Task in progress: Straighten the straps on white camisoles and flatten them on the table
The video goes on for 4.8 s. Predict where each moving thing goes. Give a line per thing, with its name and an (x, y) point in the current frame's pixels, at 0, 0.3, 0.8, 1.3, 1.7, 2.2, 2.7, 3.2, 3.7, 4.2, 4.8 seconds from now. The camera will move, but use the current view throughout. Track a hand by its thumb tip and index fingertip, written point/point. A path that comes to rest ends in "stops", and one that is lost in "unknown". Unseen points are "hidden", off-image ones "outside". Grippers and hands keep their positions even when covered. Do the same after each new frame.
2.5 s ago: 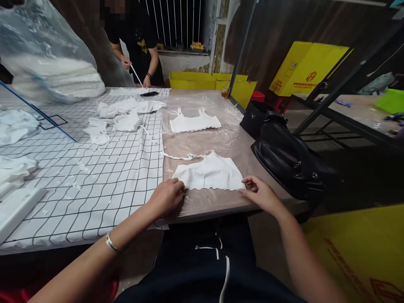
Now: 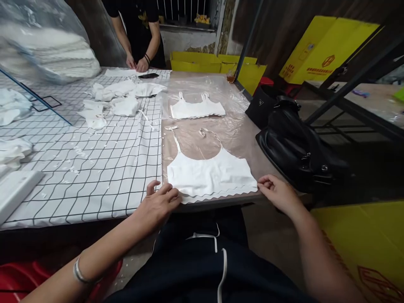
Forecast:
white camisole with scalloped hem: (211, 177) (206, 177) (208, 179) (205, 184) (204, 182) (206, 179) (206, 178) (214, 178) (206, 180) stops
left hand: (172, 202)/(179, 205) (179, 195)/(177, 197) (199, 193)/(201, 177) (203, 196)/(205, 178) (203, 195)/(205, 178) (203, 194)/(204, 177) (179, 152)/(195, 155) (186, 147)/(196, 145) (184, 140)/(187, 145) (197, 172)/(192, 170) (200, 169)/(198, 172)
right hand: (259, 185)/(258, 185) (230, 177)/(227, 176) (179, 143)/(184, 144) (173, 136)/(176, 134) (172, 136)/(174, 135) (176, 110)/(176, 106) (199, 173)/(193, 158) (182, 178)/(182, 180) (192, 174)/(194, 173) (195, 146)/(201, 148) (194, 162)/(198, 163)

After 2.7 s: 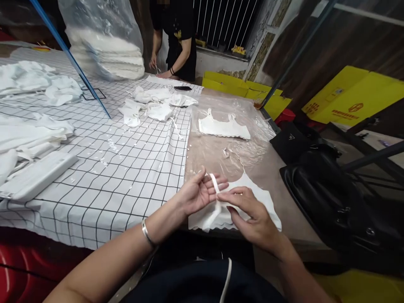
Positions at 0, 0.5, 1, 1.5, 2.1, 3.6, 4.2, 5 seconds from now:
white camisole with scalloped hem: (235, 206) (241, 207) (229, 206) (227, 206) (228, 208) (226, 205) stops
left hand: (207, 170)/(222, 177) (215, 166)/(224, 166) (212, 157)/(214, 163) (216, 193)/(211, 189) (221, 190)/(218, 193) (209, 224)/(209, 226) (204, 234)/(207, 225) (192, 228)/(195, 212)
right hand: (229, 200)/(227, 183) (213, 201)/(206, 201) (220, 198)/(218, 196) (225, 168)/(227, 169) (220, 184)/(220, 184) (199, 149)/(200, 150) (195, 156)/(200, 155) (264, 209)/(269, 215)

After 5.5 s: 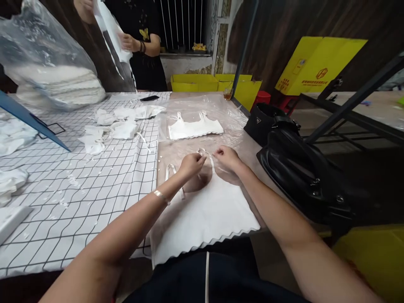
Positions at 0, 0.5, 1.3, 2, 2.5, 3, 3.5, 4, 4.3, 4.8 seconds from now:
white camisole with scalloped hem: (203, 215) (200, 219) (211, 218) (206, 221) (205, 218) (208, 215) (206, 214) stops
left hand: (207, 159)/(204, 167) (210, 141)/(210, 143) (229, 148)/(232, 149) (221, 150)/(227, 152) (223, 154)/(230, 157) (221, 193)/(215, 193) (224, 199)/(222, 200) (223, 198)/(221, 201) (221, 199)/(220, 197) (240, 262)/(241, 224)
right hand: (212, 158)/(214, 161) (201, 200)/(202, 181) (239, 153)/(227, 157) (227, 170)/(229, 171) (232, 177)/(228, 166) (233, 170)/(235, 169) (226, 187)/(229, 186) (226, 195)/(227, 196) (223, 192)/(226, 192) unknown

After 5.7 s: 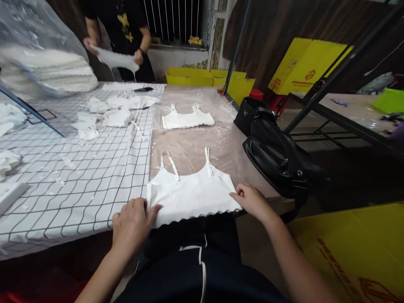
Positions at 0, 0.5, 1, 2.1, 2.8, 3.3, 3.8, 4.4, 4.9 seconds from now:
white camisole with scalloped hem: (193, 195) (188, 143) (189, 116) (188, 122) stops
white camisole with scalloped hem: (117, 119) (117, 119) (117, 119) (151, 122) (184, 162) (200, 162) (199, 149) (197, 158) (202, 152)
left hand: (156, 206)/(147, 213) (148, 130)/(143, 127) (167, 109)/(166, 110) (170, 131)/(171, 132) (191, 180)/(190, 180) (183, 188)/(180, 187) (195, 129)/(193, 128) (181, 157)/(181, 157) (160, 140)/(166, 140)
right hand: (232, 194)/(240, 198) (226, 130)/(234, 130) unknown

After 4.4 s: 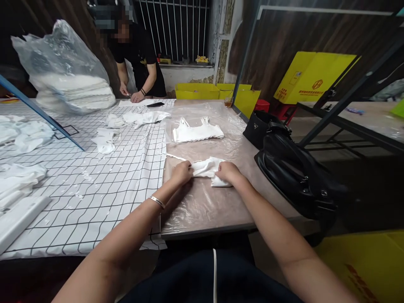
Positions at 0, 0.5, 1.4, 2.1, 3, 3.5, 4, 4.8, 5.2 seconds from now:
white camisole with scalloped hem: (208, 169) (214, 164) (212, 185) (214, 203) (204, 202) (207, 200) (209, 201) (211, 202) (202, 206)
left hand: (192, 168)/(191, 168) (172, 152)/(177, 152) (173, 199)/(174, 197) (186, 228)/(188, 214) (202, 244)/(205, 217) (201, 232)/(204, 214) (192, 191)/(203, 193) (187, 161)/(195, 159) (190, 174)/(186, 181)
right hand: (215, 173)/(217, 172) (252, 158)/(255, 161) (256, 185)/(259, 187) (227, 186)/(230, 189) (188, 155)/(188, 158) (187, 120)/(186, 125) (211, 201)/(213, 196) (193, 208)/(192, 216) (201, 180)/(205, 183)

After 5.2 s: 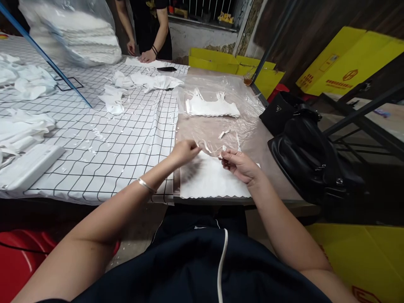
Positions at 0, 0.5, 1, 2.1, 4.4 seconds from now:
left hand: (204, 148)/(198, 153) (207, 168)/(204, 168) (208, 168)/(205, 170) (215, 209)/(216, 186) (242, 102)/(248, 102)
right hand: (218, 153)/(220, 157) (215, 154)/(220, 152) (211, 165)/(211, 163) (202, 134)/(203, 133) (220, 189)/(220, 173)

